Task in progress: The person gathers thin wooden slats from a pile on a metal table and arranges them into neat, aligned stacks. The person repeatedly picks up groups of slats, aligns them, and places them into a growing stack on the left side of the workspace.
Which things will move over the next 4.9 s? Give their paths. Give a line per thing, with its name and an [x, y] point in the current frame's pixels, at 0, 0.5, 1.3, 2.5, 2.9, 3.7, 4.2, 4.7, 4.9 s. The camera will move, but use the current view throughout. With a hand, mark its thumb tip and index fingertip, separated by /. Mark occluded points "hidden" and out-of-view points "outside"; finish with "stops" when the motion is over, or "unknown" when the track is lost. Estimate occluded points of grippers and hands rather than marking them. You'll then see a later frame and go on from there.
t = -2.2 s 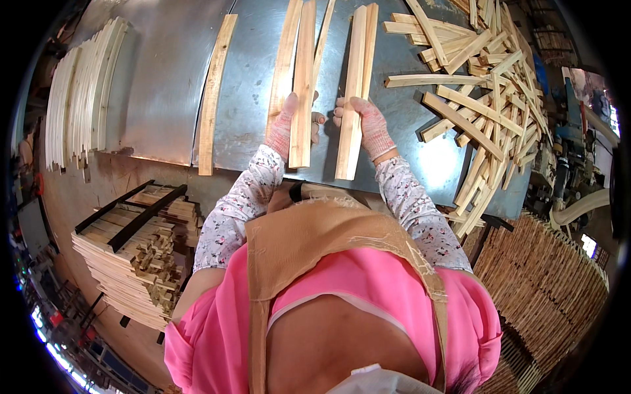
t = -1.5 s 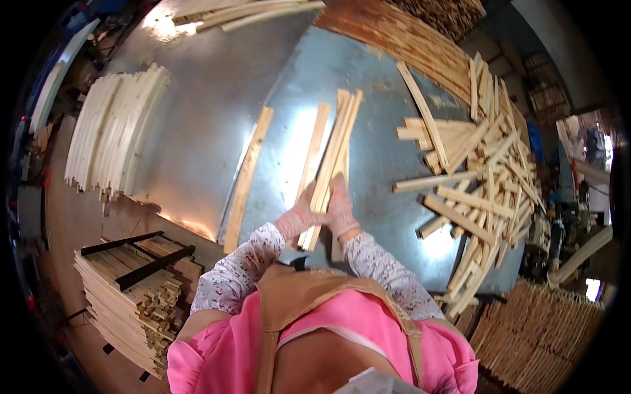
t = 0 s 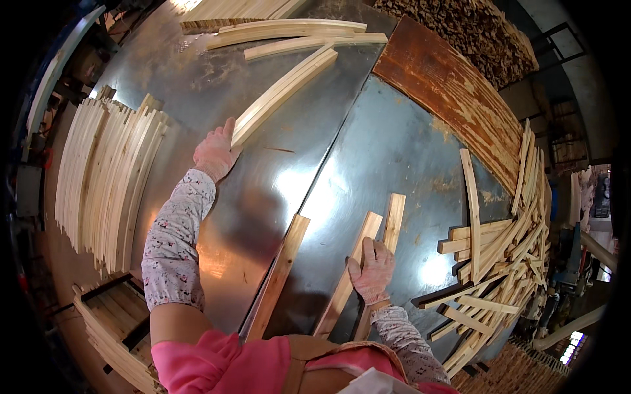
bundle of pale wooden slats: [278, 98] [313, 35] [314, 40] stops
thin pale wooden slat: [348, 277] [348, 277] [348, 277] [342, 271] [339, 275] [357, 279] [360, 288] [380, 281] [380, 281]
long tan wooden slat: [385, 254] [385, 254] [385, 254] [385, 254] [385, 254] [369, 292] [367, 293] [386, 285] [386, 285]
flat pale wooden slat: hidden hidden hidden [380, 276] [391, 280] [378, 279] [356, 283] [366, 283] hidden
thin pale wooden slat: hidden hidden hidden hidden hidden [472, 236] [472, 236] [468, 229] [372, 287]
left hand: [238, 149]/[229, 121] [300, 71]/[288, 64] [256, 49]/[251, 54] [323, 338]/[319, 312] [328, 319]/[330, 298] [357, 309]/[347, 292] [350, 320]/[324, 304] [363, 300]/[341, 282] [359, 303]/[333, 282]
right hand: [352, 259]/[368, 240] [352, 260]/[368, 241] [351, 262]/[369, 243] [356, 303]/[386, 286] [376, 303]/[401, 284] [371, 306]/[371, 294] [361, 326]/[360, 309] [455, 250]/[460, 237] [358, 321]/[361, 302]

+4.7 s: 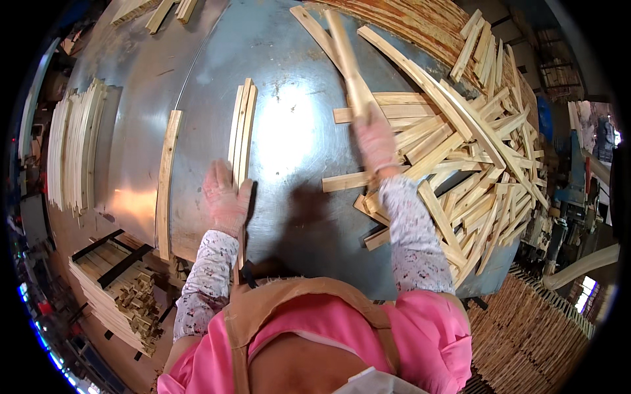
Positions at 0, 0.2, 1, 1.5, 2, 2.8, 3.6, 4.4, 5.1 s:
thin pale wooden slat: [355, 84] [254, 167] [243, 186] [236, 199] stops
knotty wooden slat: [320, 39] [320, 39] [329, 91] [344, 104] [334, 111] [182, 177] [179, 203] stops
flat tan wooden slat: [414, 79] [414, 79] [420, 73] [341, 124] [328, 116] hidden hidden hidden hidden
small bunch of wooden slats: hidden hidden hidden hidden [483, 126] [309, 171] [408, 168] [302, 210] [294, 192]
left hand: [247, 183]/[217, 162] [251, 190]/[221, 169] [292, 114]/[276, 111] [349, 132]/[350, 134] [336, 141]/[335, 130] [186, 228]/[171, 211] [344, 241]/[347, 218] [296, 261]/[304, 258] [284, 233]/[294, 230]
right hand: [357, 117]/[368, 106] [256, 213]/[263, 194] [409, 79]/[417, 65] [400, 125]/[400, 114] [487, 163]/[496, 149] [298, 210]/[310, 203] [406, 245]/[428, 230] [446, 243]/[461, 228] [292, 225]/[297, 201]

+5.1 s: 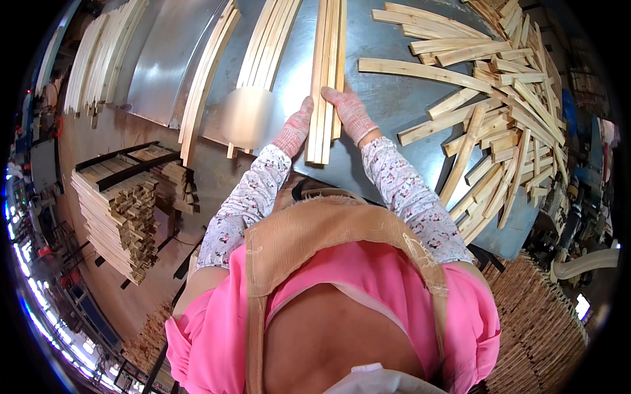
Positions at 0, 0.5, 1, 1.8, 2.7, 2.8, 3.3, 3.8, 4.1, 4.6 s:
small bunch of wooden slats: [326, 79] [292, 77] [277, 76] stops
reddish wooden slat: [318, 79] [281, 14] outside outside stops
bunch of long wooden slats: hidden hidden [446, 26] [416, 65] [400, 92] [390, 92] [381, 94] [314, 87] [317, 84] [340, 74]
left hand: [314, 102]/[323, 110] [269, 67]/[259, 66] outside [342, 118]/[344, 75] [363, 122]/[367, 116] [357, 122]/[363, 117] [317, 112]/[338, 120] [283, 126]/[298, 121] [293, 154]/[296, 147] [314, 130]/[308, 108]
right hand: [325, 89]/[331, 77] [272, 118]/[298, 92] [386, 73]/[387, 61] [424, 110]/[448, 104] [386, 130]/[381, 126] [378, 135]/[376, 127] [383, 126]/[384, 123] [314, 110]/[315, 115] [315, 123]/[312, 117] [330, 107]/[346, 91]

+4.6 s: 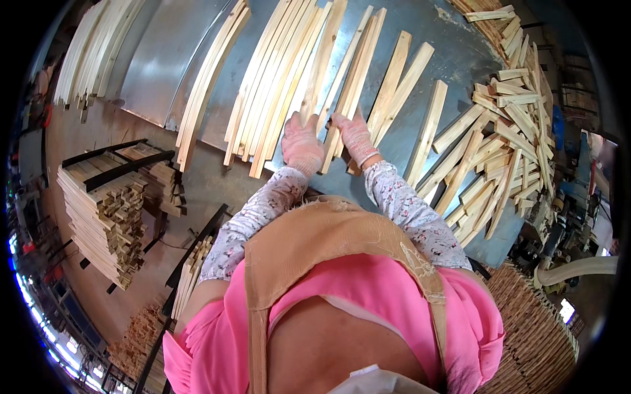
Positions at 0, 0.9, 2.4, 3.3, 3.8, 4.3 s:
bunch of long wooden slats: [347, 87] [318, 122] hidden hidden hidden hidden
yellowish wooden slat: hidden hidden [458, 284] [436, 251] hidden hidden
knotty tan wooden slat: [388, 89] [388, 89] [405, 101] [388, 111] [368, 124] [334, 73]
thin pale wooden slat: [402, 95] [402, 95] [402, 95] [402, 95] [402, 95] [382, 115]
left hand: [317, 142]/[311, 118] [282, 70]/[316, 54] [379, 127]/[380, 102] [376, 140]/[372, 115] [362, 136]/[362, 131] [318, 121]/[310, 104]
right hand: [333, 119]/[347, 102] [334, 133]/[318, 121] [434, 280]/[427, 278] [414, 250]/[415, 247] [395, 216]/[404, 206] [363, 136]/[363, 134]

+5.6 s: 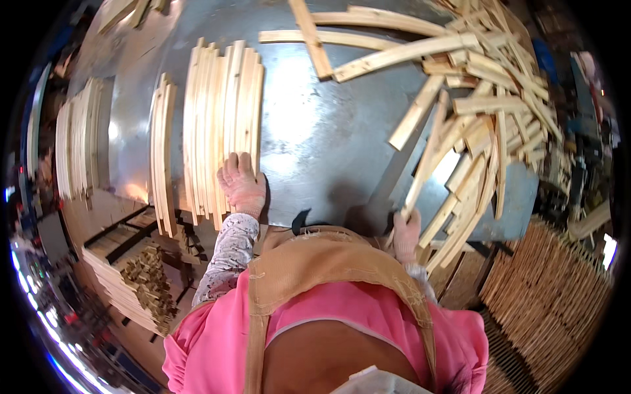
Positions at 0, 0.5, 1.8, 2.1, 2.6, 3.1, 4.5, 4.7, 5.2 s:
long pale wooden slat: [424, 163] [181, 95] hidden hidden hidden hidden hidden hidden hidden
flat knotty wooden slat: [330, 38] [330, 38] [342, 41] [338, 39] outside [239, 137] stops
few pale wooden slats: hidden hidden [360, 19] [354, 9] outside [341, 131] [298, 144] [321, 146] [281, 136]
left hand: [263, 170]/[250, 155] [201, 145]/[194, 133] [295, 62]/[305, 42] [295, 43]/[304, 36] [283, 0]/outside [318, 164]/[317, 153] [277, 131]/[293, 113] [292, 125]/[313, 115] [177, 155]/[164, 157]
right hand: [395, 210]/[406, 203] [293, 96]/[305, 66] [404, 30]/[408, 14] [397, 22]/[389, 4] outside [332, 145]/[335, 137] [291, 156]/[297, 154] [318, 154]/[316, 149] [270, 183]/[291, 152]

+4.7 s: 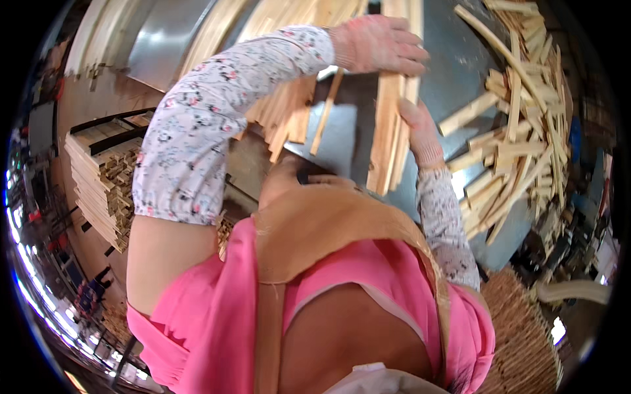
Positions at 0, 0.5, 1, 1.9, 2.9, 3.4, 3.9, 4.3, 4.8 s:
few pale wooden slats: [395, 98] [344, 76] [342, 75] [342, 75] hidden hidden hidden hidden hidden
narrow pale wooden slat: hidden hidden hidden [479, 110] [432, 78] [363, 58] [353, 55] [368, 53] [347, 69]
long pale wooden slat: hidden hidden hidden [511, 53] [511, 53] [511, 53] [549, 44] hidden hidden
long tan wooden slat: hidden hidden hidden [478, 52] [478, 52] [478, 52] [478, 52] [470, 38] [380, 76]
left hand: [392, 63]/[417, 66] [234, 44]/[216, 41] [243, 50]/[237, 35] [249, 46]/[231, 41] [351, 107]/[347, 94] [337, 127]/[345, 110] [323, 129]/[329, 118] [336, 116]/[352, 99] [348, 130]/[348, 113]
right hand: [394, 103]/[388, 99] [320, 111]/[349, 95] [326, 51]/[351, 23] [394, 68]/[400, 62] [415, 95]/[414, 92] [450, 65]/[453, 53] [526, 44]/[536, 44] [476, 70]/[479, 59] [376, 73]/[392, 72]

